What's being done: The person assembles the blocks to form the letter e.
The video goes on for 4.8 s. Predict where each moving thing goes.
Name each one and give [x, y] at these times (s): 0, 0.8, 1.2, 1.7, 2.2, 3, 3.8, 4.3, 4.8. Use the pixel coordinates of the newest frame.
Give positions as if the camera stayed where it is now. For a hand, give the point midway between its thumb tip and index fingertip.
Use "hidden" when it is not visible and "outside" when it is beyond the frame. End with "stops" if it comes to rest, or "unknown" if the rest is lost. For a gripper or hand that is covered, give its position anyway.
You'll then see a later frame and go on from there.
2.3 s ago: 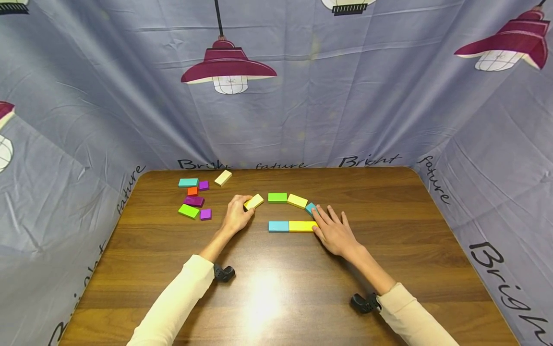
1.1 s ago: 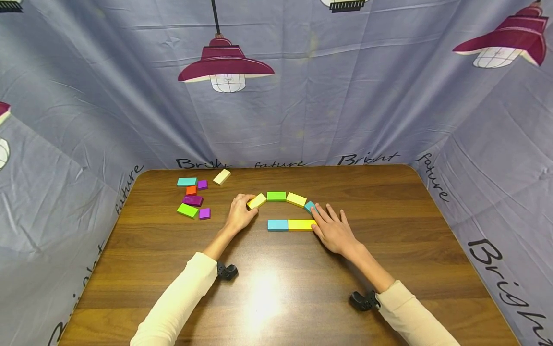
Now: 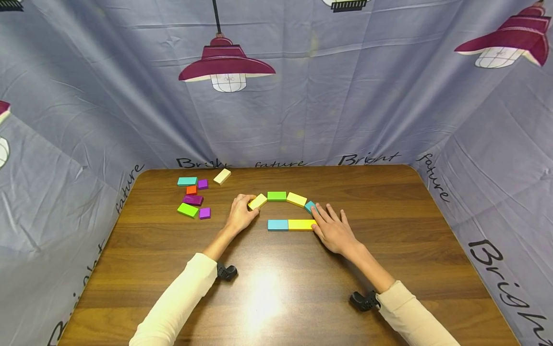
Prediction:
green rectangular block: [188, 210] [188, 210] [188, 210] [190, 210] [188, 210] [236, 213] [248, 222] stops
left hand: [262, 204] [202, 199] [187, 212] [191, 213] [189, 212] [237, 214] [250, 223] stops

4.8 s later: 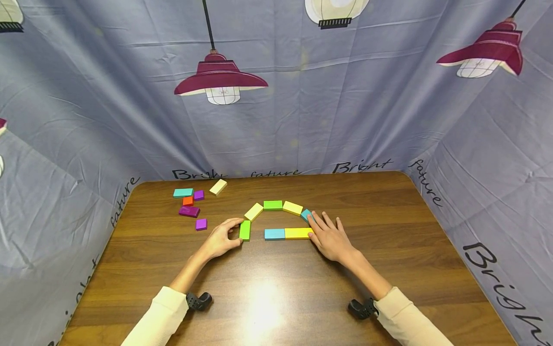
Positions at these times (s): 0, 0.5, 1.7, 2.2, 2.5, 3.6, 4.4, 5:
small purple square block: [201, 224] [201, 224] [202, 224] [205, 224] [223, 221] [254, 231] [257, 233] [257, 234]
left hand: [247, 231] [248, 231] [203, 226] [207, 226] [225, 223] [257, 232] stops

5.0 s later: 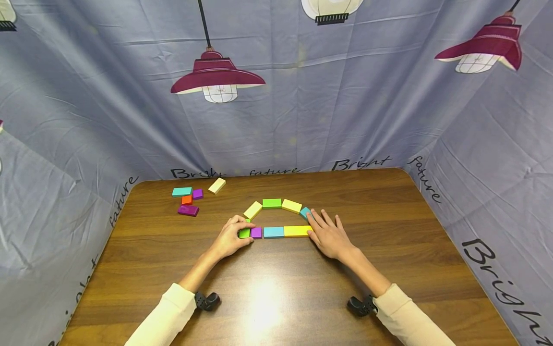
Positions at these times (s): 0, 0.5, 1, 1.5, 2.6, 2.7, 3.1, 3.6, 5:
dark purple rectangular block: [188, 210] [188, 210] [188, 210] [188, 210] [188, 210] [188, 210] [189, 209] [194, 215] [247, 253]
left hand: [259, 234] [255, 233] [257, 232] [254, 229] [189, 213] [190, 213] [191, 211] [196, 217] [251, 255]

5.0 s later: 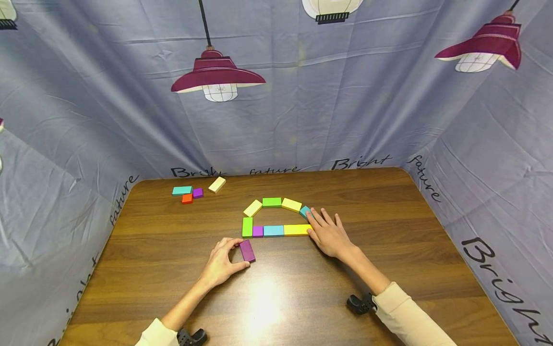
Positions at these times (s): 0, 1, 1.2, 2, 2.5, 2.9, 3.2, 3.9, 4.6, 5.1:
left hand: [251, 254] [253, 250] [252, 250] [252, 251] [251, 246] [230, 212] [219, 193] [220, 187] [223, 186] [225, 194]

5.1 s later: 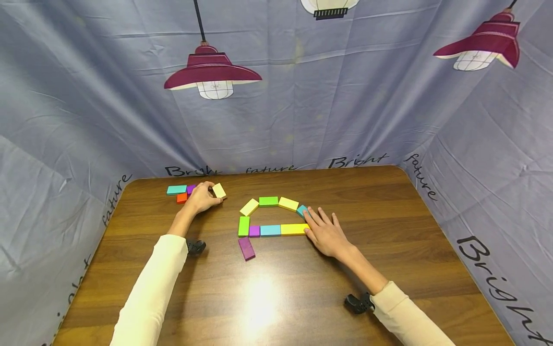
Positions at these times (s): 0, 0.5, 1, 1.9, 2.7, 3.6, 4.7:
cream rectangular block: [219, 191] [221, 203] [239, 242] [255, 269] [257, 268] stops
left hand: [221, 193] [225, 206] [244, 246] [260, 275] [260, 274] stops

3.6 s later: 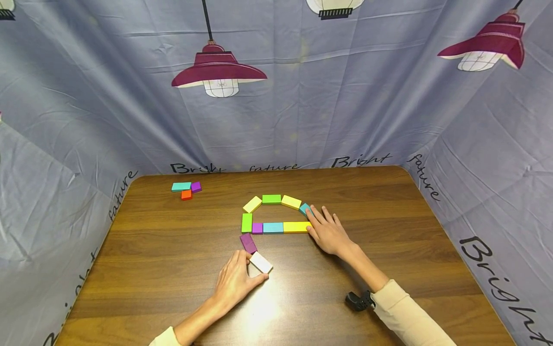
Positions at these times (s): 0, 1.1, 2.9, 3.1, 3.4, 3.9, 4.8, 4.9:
left hand: [264, 270] [266, 268] [267, 268] [267, 268] [261, 261] [203, 206] [181, 187] [181, 188]

